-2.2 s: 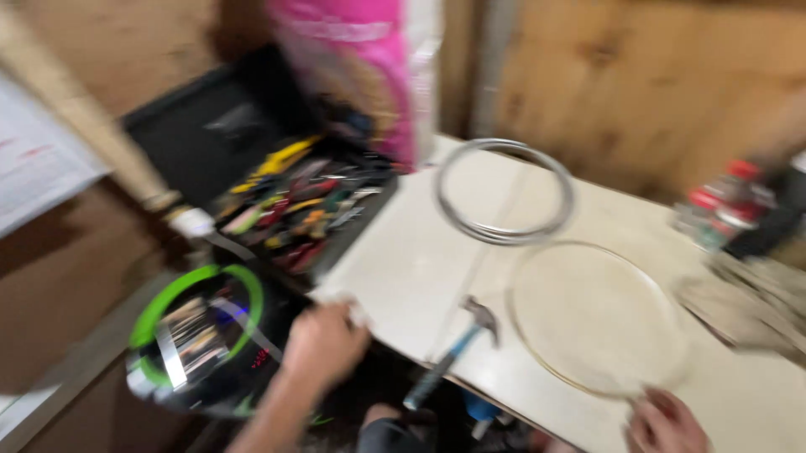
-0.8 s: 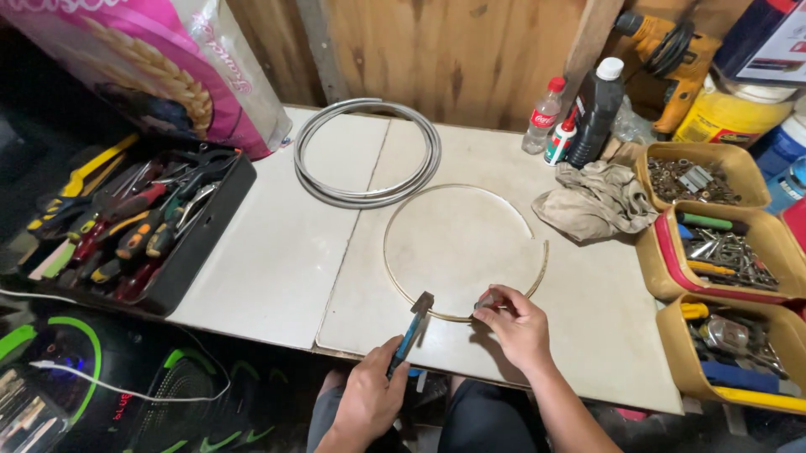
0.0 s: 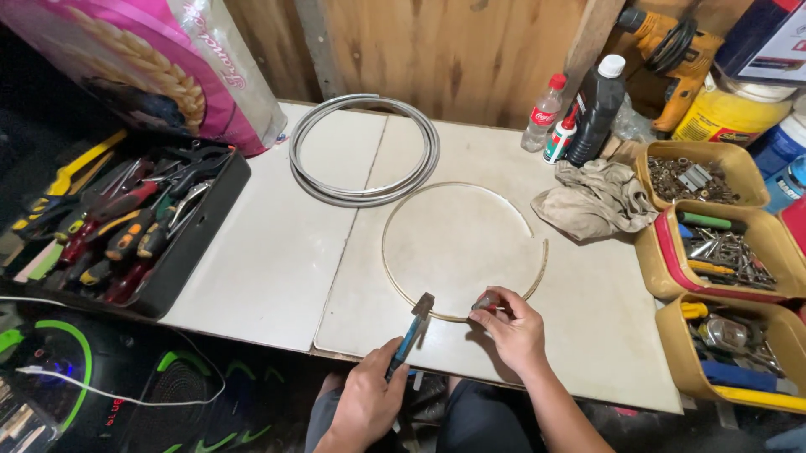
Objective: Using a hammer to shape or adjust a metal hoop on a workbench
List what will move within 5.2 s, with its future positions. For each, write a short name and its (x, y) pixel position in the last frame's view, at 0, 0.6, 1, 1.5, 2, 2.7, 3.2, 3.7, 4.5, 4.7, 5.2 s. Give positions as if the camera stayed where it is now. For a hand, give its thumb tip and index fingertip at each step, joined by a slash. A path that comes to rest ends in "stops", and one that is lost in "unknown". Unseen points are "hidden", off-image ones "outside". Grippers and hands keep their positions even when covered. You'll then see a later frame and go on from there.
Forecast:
claw hammer with blue handle: (405, 344) (401, 340) (386, 346) (408, 352) (450, 327) (460, 308) (446, 313) (445, 314) (456, 324) (466, 307) (460, 312)
small dark and red punch tool: (486, 302) (479, 301) (475, 315) (485, 312) (474, 308) (475, 309) (479, 304) (480, 305) (477, 309) stops
left hand: (405, 367)/(399, 338) (402, 364)/(399, 335) (391, 372)/(387, 337) (406, 374)/(407, 343) (444, 363)/(442, 321) (444, 362)/(447, 314) (435, 358)/(434, 316) (435, 361)/(433, 317) (441, 365)/(446, 325) (451, 361)/(455, 311) (446, 369)/(451, 319)
right hand: (473, 314)/(485, 294) (465, 312)/(474, 307) (454, 334)/(467, 321) (473, 325)/(477, 310) (464, 324)/(470, 304) (462, 326)/(468, 303) (463, 320)/(471, 314) (464, 322)/(471, 311) stops

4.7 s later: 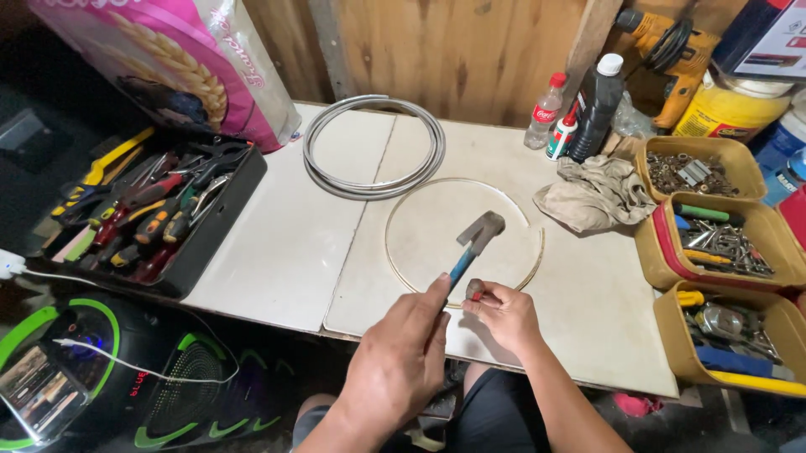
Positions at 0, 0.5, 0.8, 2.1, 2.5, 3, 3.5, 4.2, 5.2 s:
claw hammer with blue handle: (457, 271) (452, 273) (448, 264) (417, 331) (420, 327) (420, 327) (420, 327) (421, 328) (453, 301)
small dark and red punch tool: (476, 292) (472, 292) (473, 292) (483, 288) (518, 299) (494, 291) (488, 291) (482, 291) (477, 296)
left hand: (445, 323)/(448, 276) (440, 329)/(444, 282) (437, 319)/(436, 273) (408, 374)/(411, 334) (409, 373)/(411, 330) (414, 371)/(414, 328) (415, 371)/(414, 328) (414, 370)/(414, 328) (438, 351)/(444, 304)
right hand: (463, 306)/(470, 289) (461, 306)/(467, 290) (462, 307)/(470, 288) (466, 290)/(473, 283) (536, 282)/(525, 278) (488, 300)/(502, 276) (487, 301)/(495, 275) (478, 304)/(487, 274) (473, 309)/(473, 286)

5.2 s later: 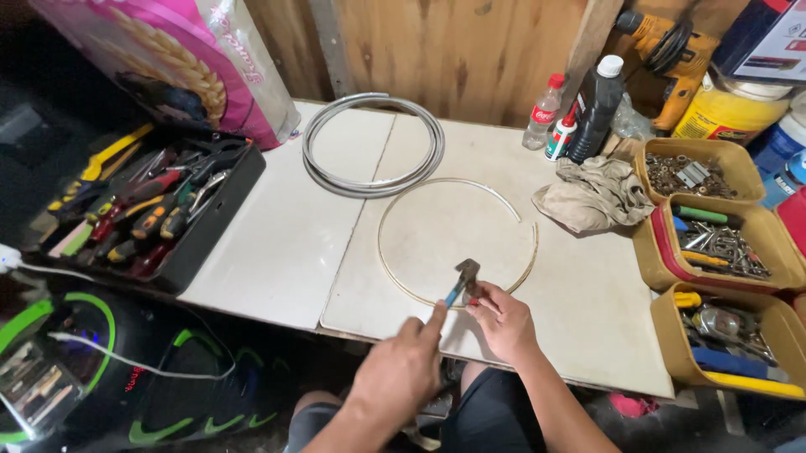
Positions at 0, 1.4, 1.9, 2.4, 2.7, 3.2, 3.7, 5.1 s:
claw hammer with blue handle: (450, 299) (421, 318) (421, 320) (420, 320) (422, 320) (439, 289) (472, 268) (414, 312)
small dark and red punch tool: (474, 296) (497, 293) (499, 289) (493, 290) (487, 288) (480, 292) (480, 293) (488, 291)
left hand: (433, 350)/(440, 303) (413, 361)/(413, 323) (411, 361)/(413, 323) (412, 360)/(414, 323) (413, 362)/(413, 324) (429, 332)/(428, 294) (454, 325)/(456, 277) (404, 352)/(404, 316)
right hand: (470, 308)/(470, 285) (502, 285)/(496, 290) (500, 287)/(514, 267) (490, 290)/(497, 275) (480, 297)/(488, 272) (471, 304)/(477, 279) (470, 305)/(473, 283) (480, 294)/(480, 289)

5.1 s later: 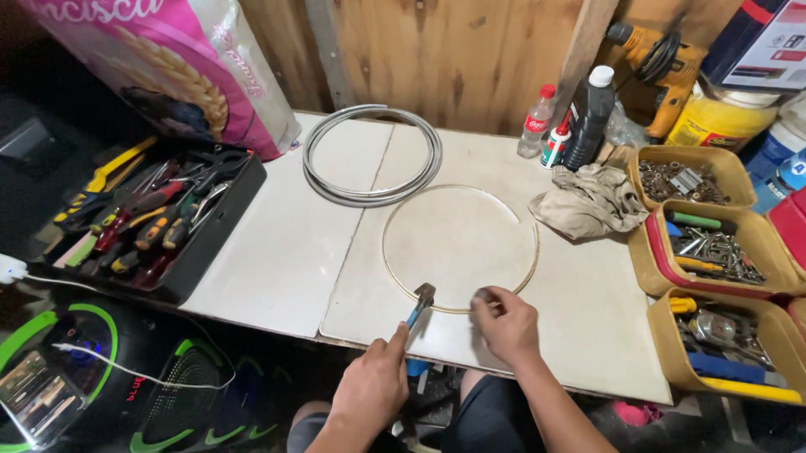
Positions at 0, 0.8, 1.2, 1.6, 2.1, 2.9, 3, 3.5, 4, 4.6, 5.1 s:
claw hammer with blue handle: (412, 320) (418, 323) (420, 326) (419, 314) (414, 309) (407, 345) (408, 343) (414, 337) stops
thin brass-colored open hoop: (460, 248) (458, 247) (468, 253) (474, 246) (474, 246) (436, 263) (435, 260) (446, 254) stops
small dark and red punch tool: (485, 298) (497, 298) (487, 300) (508, 319) (510, 320) (513, 322) (513, 313) (486, 297) (481, 298) stops
left hand: (403, 359)/(403, 324) (413, 367)/(411, 329) (414, 372)/(411, 329) (410, 349)/(412, 316) (407, 339)/(408, 309) (400, 390)/(399, 350) (403, 389)/(401, 348) (409, 380)/(406, 341) stops
right hand: (477, 301)/(477, 296) (508, 289)/(497, 296) (495, 298)/(495, 288) (516, 297)/(514, 303) (422, 388)/(423, 391) (515, 300)/(500, 300) (513, 301)/(506, 292) (480, 311)/(486, 284) (473, 312)/(481, 288) stops

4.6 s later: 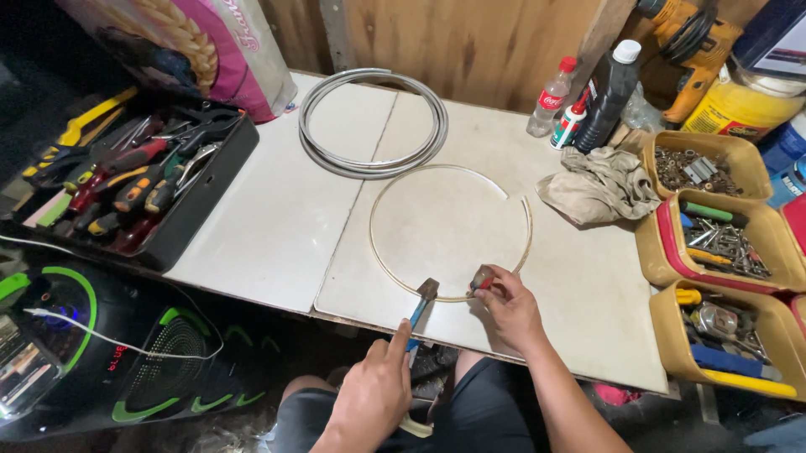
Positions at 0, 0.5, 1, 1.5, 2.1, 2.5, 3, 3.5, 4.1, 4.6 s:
claw hammer with blue handle: (414, 318) (415, 318) (414, 318) (414, 311) (429, 293) (433, 290) stops
left hand: (410, 361)/(406, 321) (410, 360)/(405, 321) (410, 360)/(405, 321) (407, 351)/(406, 313) (422, 332)/(420, 293) (424, 330)/(421, 291) stops

